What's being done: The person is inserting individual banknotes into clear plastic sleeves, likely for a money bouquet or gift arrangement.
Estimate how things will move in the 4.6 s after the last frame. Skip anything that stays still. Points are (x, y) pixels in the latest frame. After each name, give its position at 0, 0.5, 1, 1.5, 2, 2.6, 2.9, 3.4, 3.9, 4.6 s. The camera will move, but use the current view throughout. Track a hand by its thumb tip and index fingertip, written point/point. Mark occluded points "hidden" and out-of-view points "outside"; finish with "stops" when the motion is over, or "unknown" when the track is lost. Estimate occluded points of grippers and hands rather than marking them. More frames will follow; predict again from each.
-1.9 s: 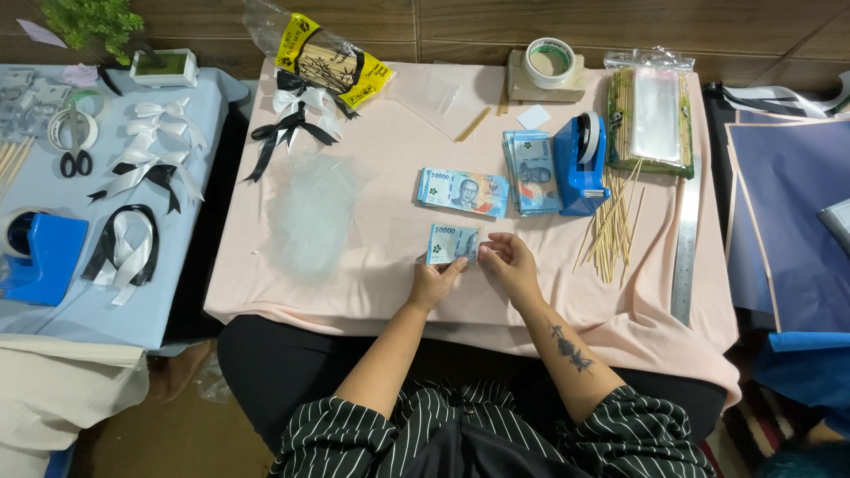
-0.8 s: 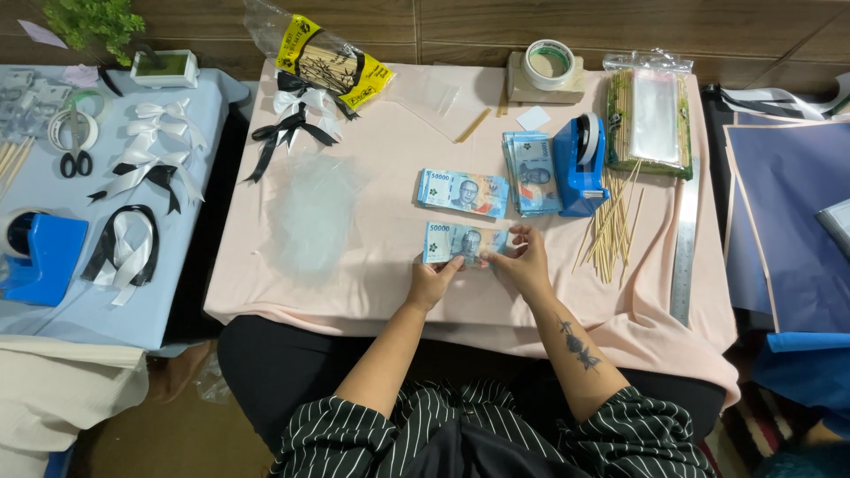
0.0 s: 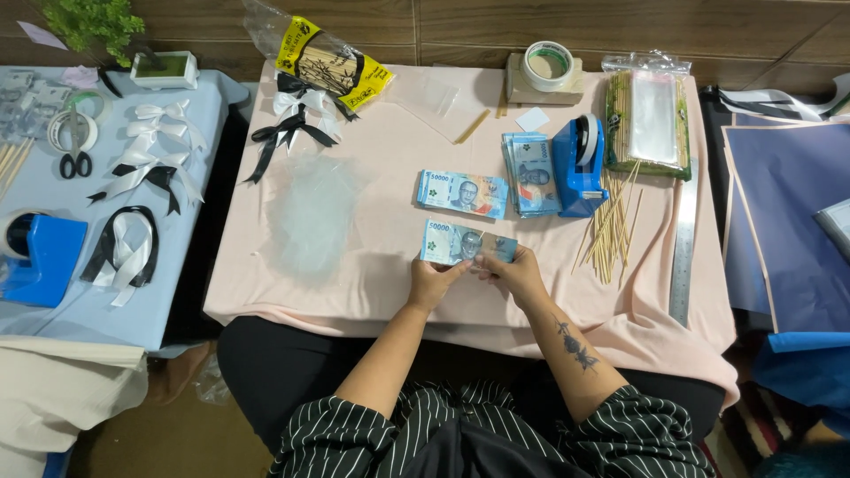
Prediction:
clear plastic sleeve: (458, 244) (457, 240) (454, 241) (451, 240) (451, 240) (455, 242) (464, 236) (473, 244) stops
left hand: (473, 263)/(453, 247) (476, 263)/(453, 252) (479, 266)/(456, 249) (477, 263)/(454, 247) (473, 259)/(453, 246) (475, 262)/(451, 242) (453, 254)/(439, 233) (461, 257)/(444, 237) stops
right hand: (476, 260)/(485, 256) (471, 254)/(479, 254) (469, 254)/(480, 253) (471, 255)/(481, 250) (478, 254)/(488, 252) (477, 254)/(484, 251) (483, 248)/(490, 243) (490, 255)/(496, 246) stops

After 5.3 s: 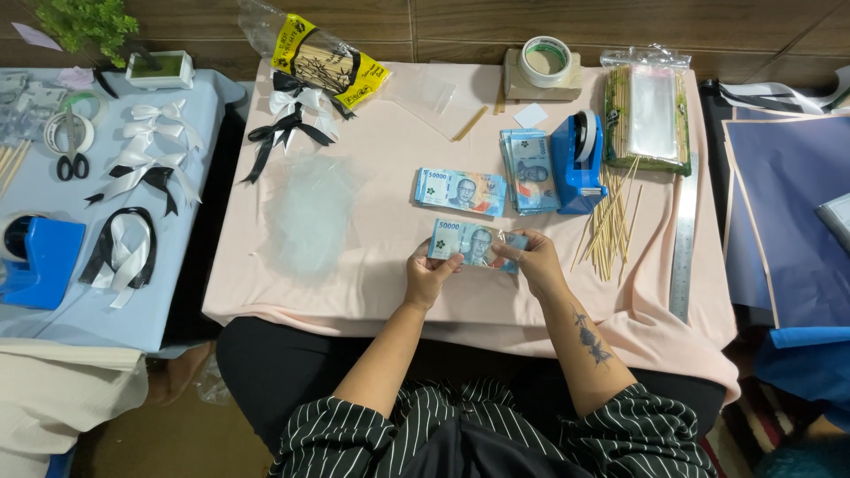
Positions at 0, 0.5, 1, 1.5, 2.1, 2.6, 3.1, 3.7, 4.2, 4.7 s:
left hand: (464, 255)/(450, 239) (467, 258)/(439, 229) (460, 256)/(420, 221) (460, 253)/(434, 232) (453, 250)/(444, 241) (451, 249)/(444, 242) (450, 251)/(443, 246) (433, 271)/(446, 268) (443, 277)/(444, 270) (443, 277)/(443, 272)
right hand: (484, 248)/(497, 240) (482, 249)/(492, 245) (477, 261)/(485, 248) (482, 253)/(492, 247) (516, 252)/(526, 246) (520, 249)/(530, 249) (528, 254)/(527, 236) (522, 263)/(511, 261) (456, 275)/(467, 241) (468, 278)/(484, 251)

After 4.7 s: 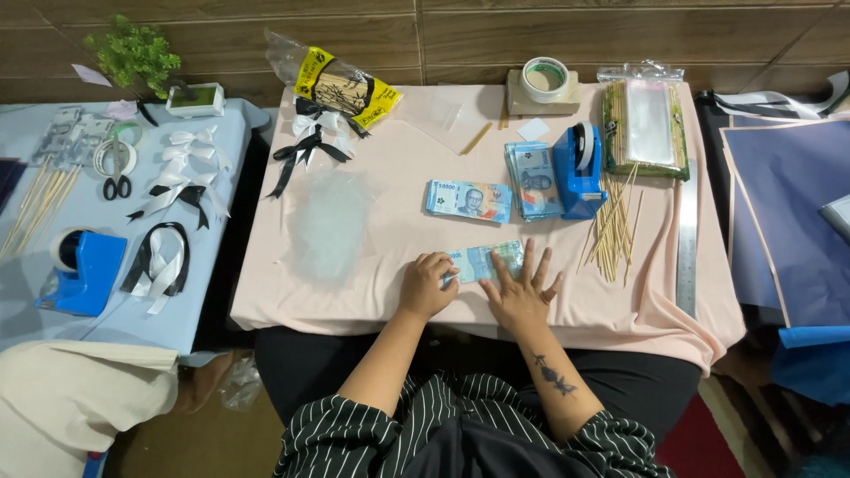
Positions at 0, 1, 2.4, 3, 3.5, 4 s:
left hand: (454, 281)/(454, 276) (508, 275)/(511, 244) (509, 276)/(514, 244) (501, 276)/(513, 244) (500, 278)/(514, 243) (469, 256)/(478, 238)
right hand: (478, 281)/(493, 256) (510, 270)/(557, 244) (495, 282)/(517, 250) (494, 291)/(510, 258) (504, 286)/(514, 282) (506, 288)/(513, 268)

